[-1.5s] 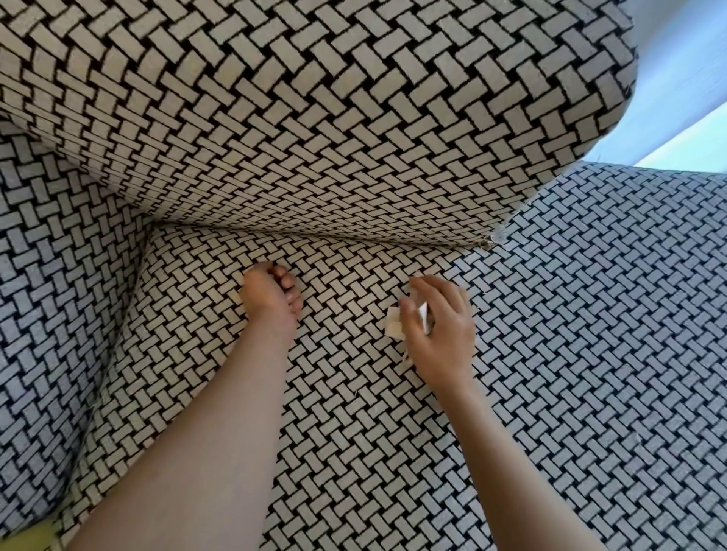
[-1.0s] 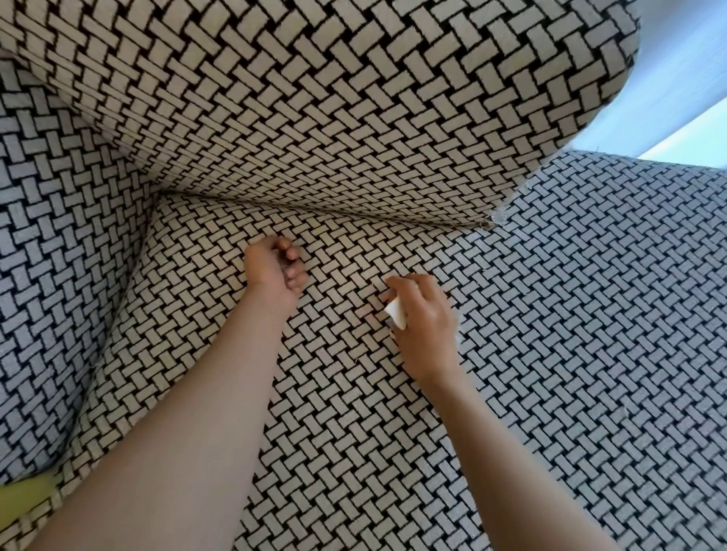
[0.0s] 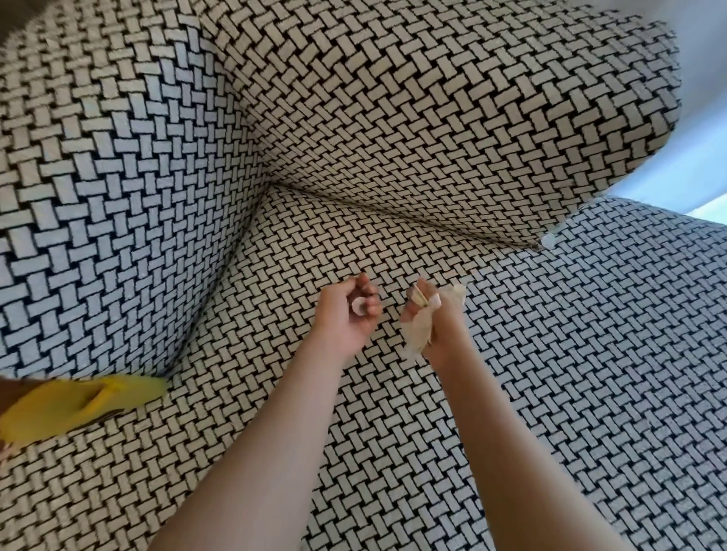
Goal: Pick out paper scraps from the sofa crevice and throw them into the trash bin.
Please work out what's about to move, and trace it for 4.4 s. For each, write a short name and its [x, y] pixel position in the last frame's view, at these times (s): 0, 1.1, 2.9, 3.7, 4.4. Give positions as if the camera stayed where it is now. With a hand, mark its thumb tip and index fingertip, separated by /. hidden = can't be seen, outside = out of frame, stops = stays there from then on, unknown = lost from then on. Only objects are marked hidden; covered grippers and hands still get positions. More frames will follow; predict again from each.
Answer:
crumpled white paper scraps: [425, 320] [118, 438] outside outside outside
silver coins: [359, 306] outside hidden hidden hidden
left hand: [359, 283]/[370, 279] [0, 430]/outside outside outside outside
right hand: [419, 279]/[412, 284] [105, 391]/[98, 403] outside outside outside

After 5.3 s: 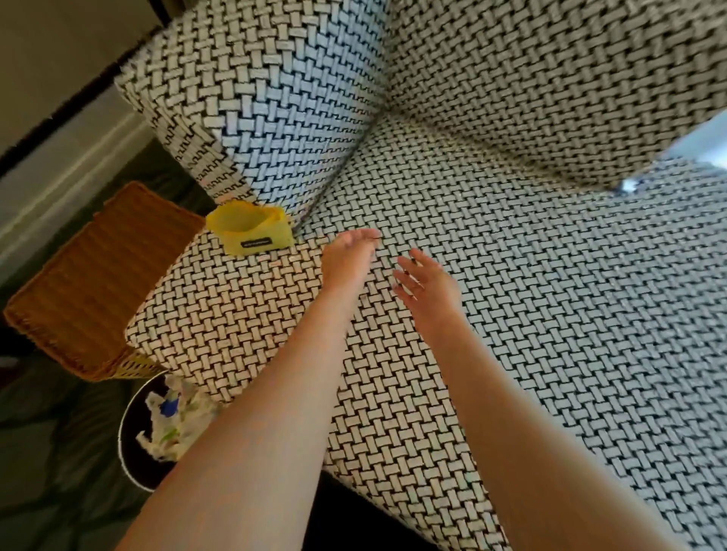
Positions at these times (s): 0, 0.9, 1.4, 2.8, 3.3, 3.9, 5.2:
bunch of white tissue scraps: [628, 185] [628, 185] [628, 185] [628, 185] [628, 185] [612, 187] hidden
left hand: [370, 247]/[381, 230] [584, 185]/[597, 179] [618, 198]/[628, 188] [618, 179]/[642, 192] [612, 195]/[618, 192] [608, 199]/[617, 197] [601, 190]/[611, 192]
right hand: [418, 268]/[409, 251] [570, 240]/[562, 230] [626, 211]/[632, 202] [654, 187]/[646, 185] [661, 160]/[676, 140] [620, 162]/[622, 144] [608, 182]/[608, 168]

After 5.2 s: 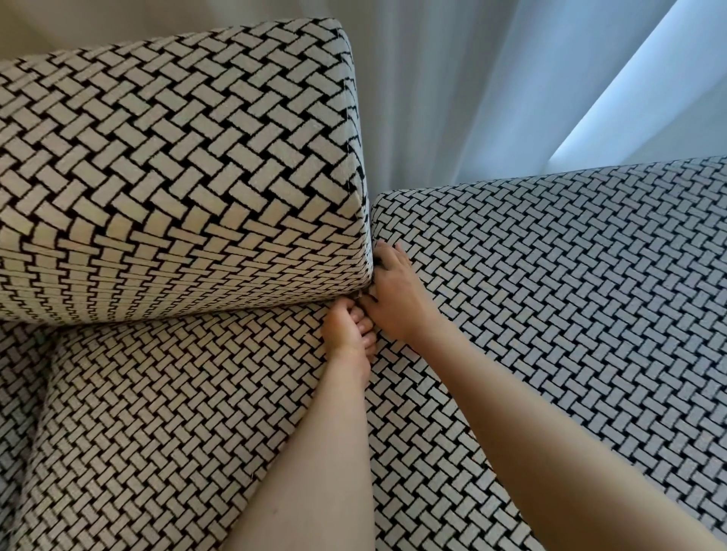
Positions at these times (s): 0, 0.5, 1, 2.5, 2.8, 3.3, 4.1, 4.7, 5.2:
left hand: [353, 301]/[353, 320] [353, 298]/[359, 316] [356, 302]/[360, 317] [355, 298]/[359, 313] [352, 300]/[368, 308] [361, 303]/[385, 304] [345, 320]/[354, 327] [270, 331]/[267, 357] [261, 333]/[253, 360]
right hand: [356, 285]/[352, 258] [347, 285]/[369, 208] [349, 286]/[348, 219] [372, 277]/[364, 246] [378, 303]/[372, 292] [373, 314]/[366, 311] [409, 296]/[399, 260] [294, 332]/[275, 297] [279, 324]/[285, 325]

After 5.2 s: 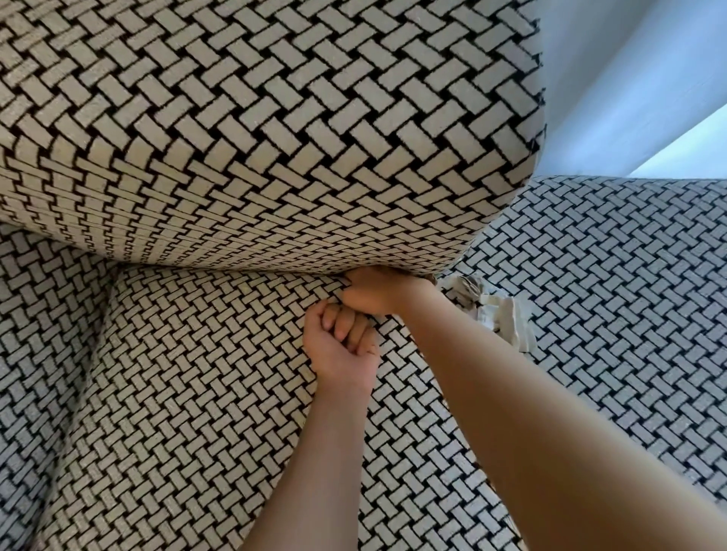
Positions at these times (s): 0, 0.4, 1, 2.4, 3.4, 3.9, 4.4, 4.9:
bunch of white tissue scraps: [495, 311] [495, 311] [495, 311] [495, 311] [495, 311] [471, 327] [590, 264] [582, 287]
left hand: [331, 302]/[329, 328] [334, 302]/[332, 326] [368, 278]/[369, 304] [378, 288]/[384, 307] [384, 291]/[387, 307] stops
right hand: [346, 295]/[347, 298] [387, 296]/[389, 300] [433, 293]/[431, 302] [488, 252]/[478, 257] [503, 293]/[488, 276] [452, 311]/[445, 289] [554, 244]/[527, 291] [504, 281]/[504, 281]

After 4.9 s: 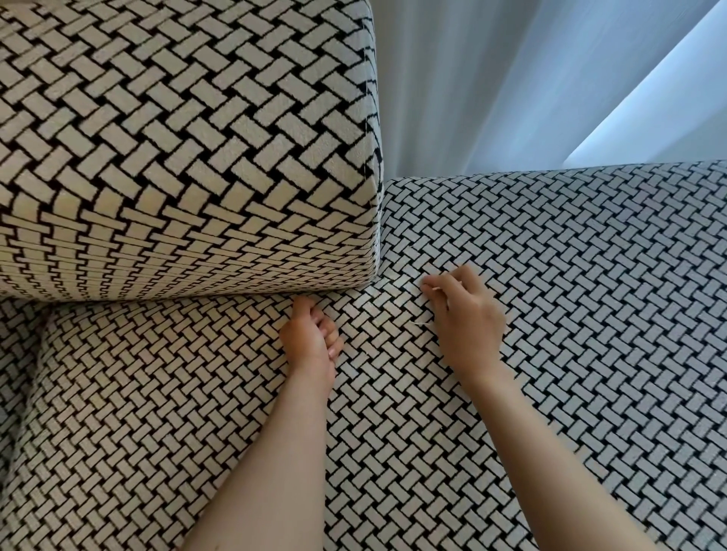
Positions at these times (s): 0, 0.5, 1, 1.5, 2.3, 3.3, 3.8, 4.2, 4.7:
bunch of white tissue scraps: [472, 290] [470, 308] [455, 332] [471, 349] [493, 372] [514, 411] [448, 419] [324, 500] outside
left hand: [315, 303]/[312, 323] [316, 304]/[313, 324] [321, 304]/[318, 325] [433, 342]/[424, 322] [450, 367]/[447, 372] [456, 348]/[450, 358] [447, 413]/[441, 435] [322, 509]/[309, 530] outside
right hand: [428, 282]/[429, 282] [451, 290]/[442, 293] [435, 313]/[431, 321] [439, 311]/[434, 305] [484, 326]/[496, 317] [518, 350]/[524, 355] [450, 358]/[458, 367] [329, 420]/[328, 444] outside

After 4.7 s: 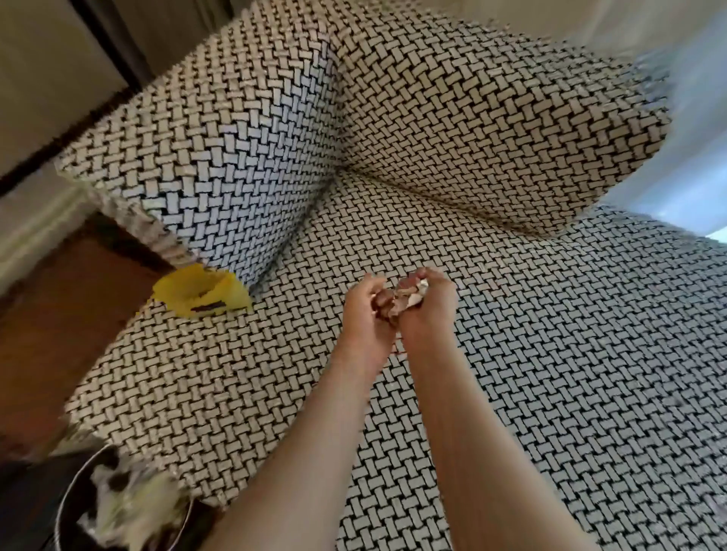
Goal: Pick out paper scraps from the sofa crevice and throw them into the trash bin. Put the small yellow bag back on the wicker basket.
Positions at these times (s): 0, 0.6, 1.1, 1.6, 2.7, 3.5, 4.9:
bunch of white tissue scraps: [408, 296] [177, 413] [111, 491] [150, 488] stops
small yellow bag: [201, 292] [201, 292] [201, 292] [201, 292] [201, 292] [211, 299] [33, 405]
silver coins: hidden hidden hidden hidden [173, 384] [179, 312] hidden
left hand: [390, 279]/[387, 286] [133, 454]/[133, 420] [64, 550]/outside [92, 545]/[80, 548] [162, 372]/[179, 348] [175, 294]/[181, 290] outside
right hand: [416, 274]/[420, 271] [160, 396]/[153, 403] [92, 473]/[78, 476] [137, 481]/[147, 476] [211, 350]/[187, 348] [224, 301]/[223, 284] outside

